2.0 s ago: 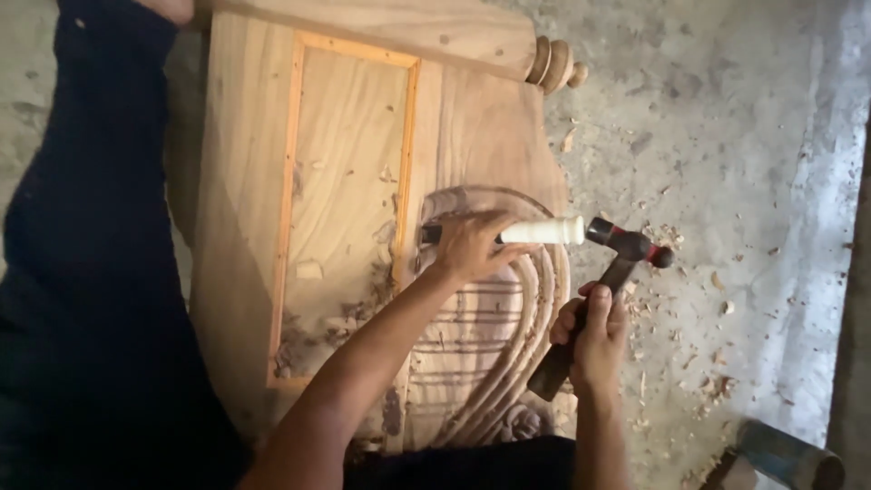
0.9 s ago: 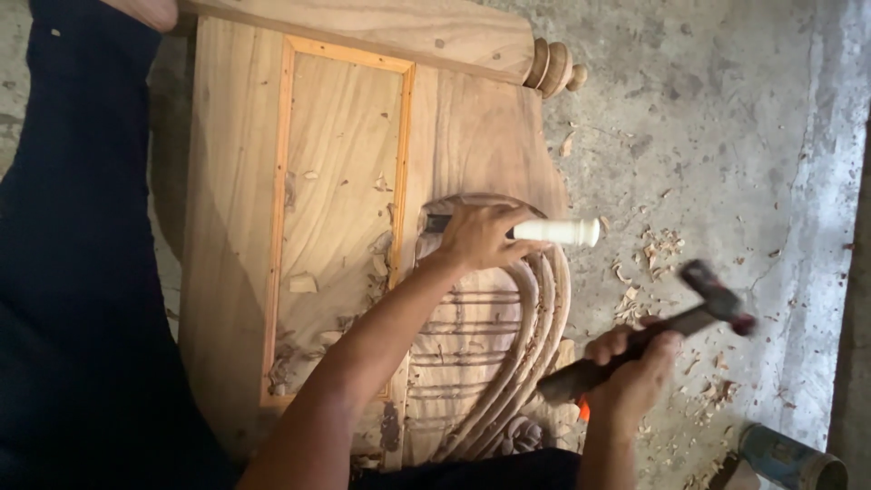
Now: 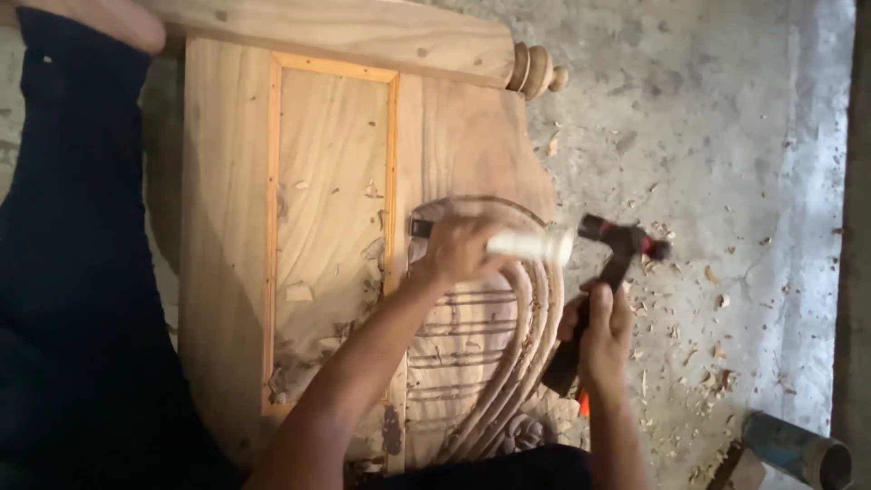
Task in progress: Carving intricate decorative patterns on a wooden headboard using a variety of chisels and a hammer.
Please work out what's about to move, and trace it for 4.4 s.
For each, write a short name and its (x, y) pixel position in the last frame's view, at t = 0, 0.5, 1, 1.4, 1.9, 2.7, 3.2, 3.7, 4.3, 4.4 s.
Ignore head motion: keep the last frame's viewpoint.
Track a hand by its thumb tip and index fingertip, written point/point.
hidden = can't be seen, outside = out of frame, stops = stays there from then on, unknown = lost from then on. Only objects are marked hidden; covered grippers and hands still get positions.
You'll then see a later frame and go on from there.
white-handled chisel: (494, 241) (510, 241) (507, 223) (493, 241) (508, 241) (498, 237) (496, 248) (506, 333) (342, 300) (321, 292)
red and black ball-peen hammer: (603, 290) (609, 320) (620, 285) (596, 302) (600, 328) (631, 322) (603, 309) (532, 312) (516, 319) (516, 319)
left hand: (531, 262)/(522, 235) (532, 260)/(529, 235) (532, 244)/(516, 220) (525, 258)/(511, 235) (533, 261)/(524, 234) (527, 255)/(512, 227) (513, 260)/(503, 235) (530, 345)/(517, 308) (372, 296)/(365, 277) (361, 302)/(350, 281)
right hand: (610, 290)/(590, 294) (630, 316)/(601, 311) (664, 287)/(634, 290) (598, 295)/(577, 299) (613, 325)/(584, 321) (650, 314)/(619, 312) (603, 300)/(582, 302) (543, 309)/(526, 311) (420, 247)/(431, 233) (415, 236)/(424, 227)

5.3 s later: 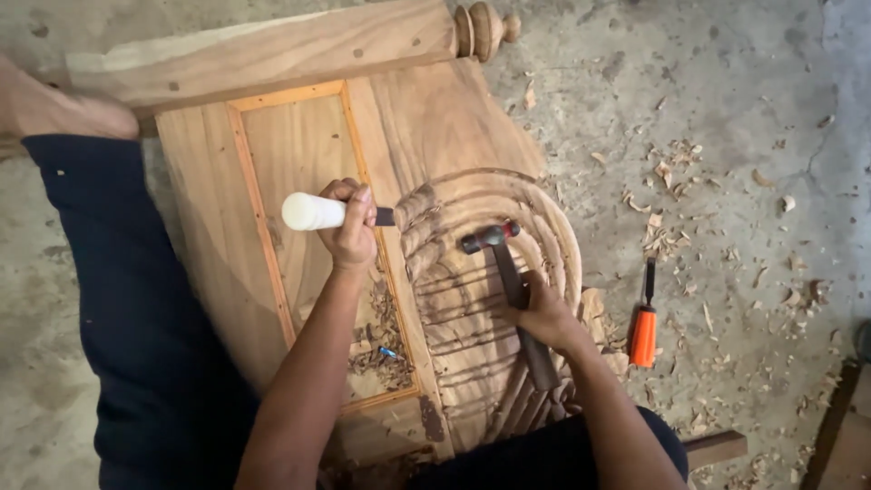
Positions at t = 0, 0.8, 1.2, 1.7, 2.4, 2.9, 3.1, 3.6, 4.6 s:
white-handled chisel: (340, 214) (354, 215) (357, 211) (351, 203) (353, 203) (375, 225) (377, 232) (344, 230) (380, 243)
red and black ball-peen hammer: (516, 294) (542, 259) (420, 263) (516, 265) (523, 279) (455, 245) (448, 251) (524, 260) (442, 295)
left hand: (363, 190)/(357, 203) (379, 184)/(375, 208) (382, 183)/(376, 198) (376, 174)/(371, 194) (377, 179)/(374, 200) (414, 202)/(402, 211) (410, 206)/(400, 209) (357, 197)/(348, 214) (404, 213)/(398, 236)
right hand: (504, 312)/(527, 274) (495, 265)/(518, 222) (432, 253)/(418, 217) (493, 300)/(507, 270) (498, 307)/(517, 270) (477, 268)/(478, 220) (467, 275)/(459, 224) (499, 291)/(515, 260) (475, 298)/(444, 262)

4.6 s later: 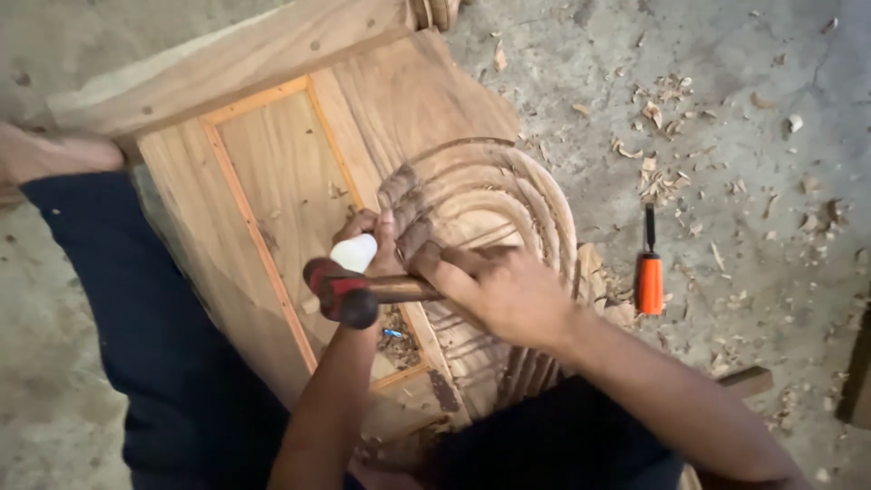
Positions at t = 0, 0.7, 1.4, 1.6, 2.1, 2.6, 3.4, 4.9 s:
white-handled chisel: (366, 246) (325, 256) (374, 260) (375, 257) (342, 269) (341, 280) (388, 280) (393, 297)
red and black ball-peen hammer: (422, 287) (500, 256) (421, 284) (428, 294) (504, 265) (495, 276) (440, 319) (458, 345)
left hand: (385, 213)/(384, 236) (336, 223)/(331, 240) (392, 225)/(387, 249) (392, 227)/(386, 245) (357, 240)/(352, 253) (355, 251)/(350, 268) (408, 246)/(400, 273) (411, 259)/(403, 283)
right hand: (458, 285)/(418, 254) (489, 286)/(498, 255) (456, 300)/(421, 269) (450, 298)/(430, 275) (486, 298)/(496, 262) (480, 307)/(488, 278) (464, 331)/(436, 297) (471, 368)/(451, 321)

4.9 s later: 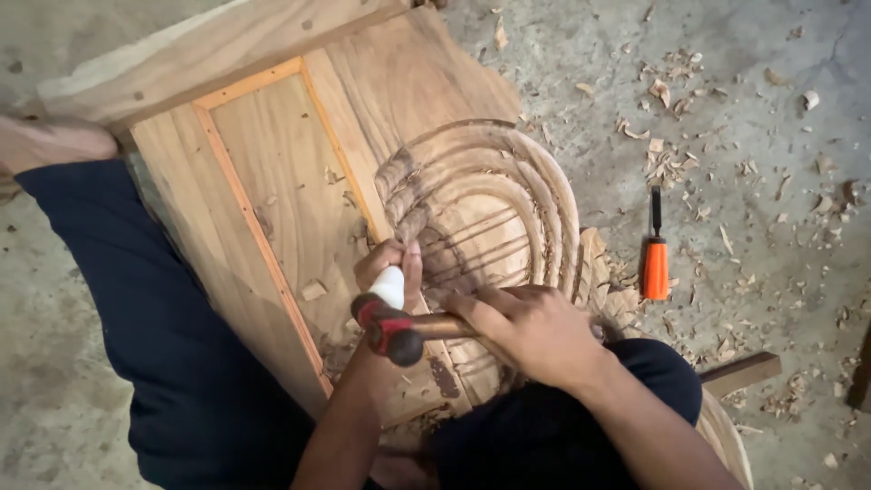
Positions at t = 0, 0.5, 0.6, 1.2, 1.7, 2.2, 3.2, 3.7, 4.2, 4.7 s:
white-handled chisel: (392, 280) (312, 275) (312, 281) (307, 294) (356, 223) (379, 231) hidden hidden (323, 269) (512, 301)
red and black ball-peen hammer: (459, 325) (513, 232) stops
left hand: (410, 241)/(402, 266) (318, 242)/(316, 257) (328, 250)/(322, 266) (339, 276)/(319, 276) (374, 214)/(362, 213) (411, 224)/(398, 230) (401, 220)/(390, 212) (413, 207)/(392, 177) (363, 235)/(356, 242) (470, 366)/(470, 332)
right hand: (471, 350)/(451, 303) (492, 241)/(505, 224) (492, 241)/(504, 225) (402, 226)/(407, 225) (478, 229)/(477, 195) (478, 227)/(471, 204) (238, 239)/(206, 223) (291, 212)/(251, 201) (373, 223)/(358, 203) (498, 319)/(487, 304)

